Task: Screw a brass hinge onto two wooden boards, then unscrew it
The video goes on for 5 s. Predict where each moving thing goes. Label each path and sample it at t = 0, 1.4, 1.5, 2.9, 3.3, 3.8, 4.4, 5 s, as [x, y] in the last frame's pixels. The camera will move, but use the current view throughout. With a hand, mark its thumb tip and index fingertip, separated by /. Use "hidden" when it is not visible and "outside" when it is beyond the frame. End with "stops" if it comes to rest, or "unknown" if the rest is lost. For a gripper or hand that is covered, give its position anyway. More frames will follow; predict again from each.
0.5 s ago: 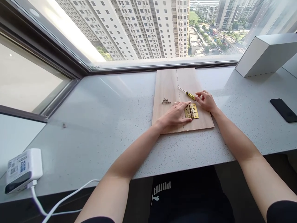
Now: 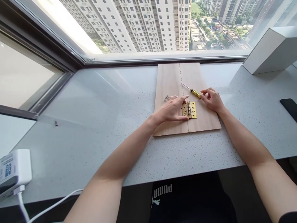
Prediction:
left hand: [190, 119]/[190, 95] [183, 119]/[182, 97] stops
right hand: [199, 95]/[200, 93] [187, 119]/[185, 108] [187, 119]/[185, 108] [189, 109]/[189, 102] [198, 92]/[200, 96] [196, 96]/[198, 97] [195, 101]/[196, 101] [191, 106]/[191, 102]

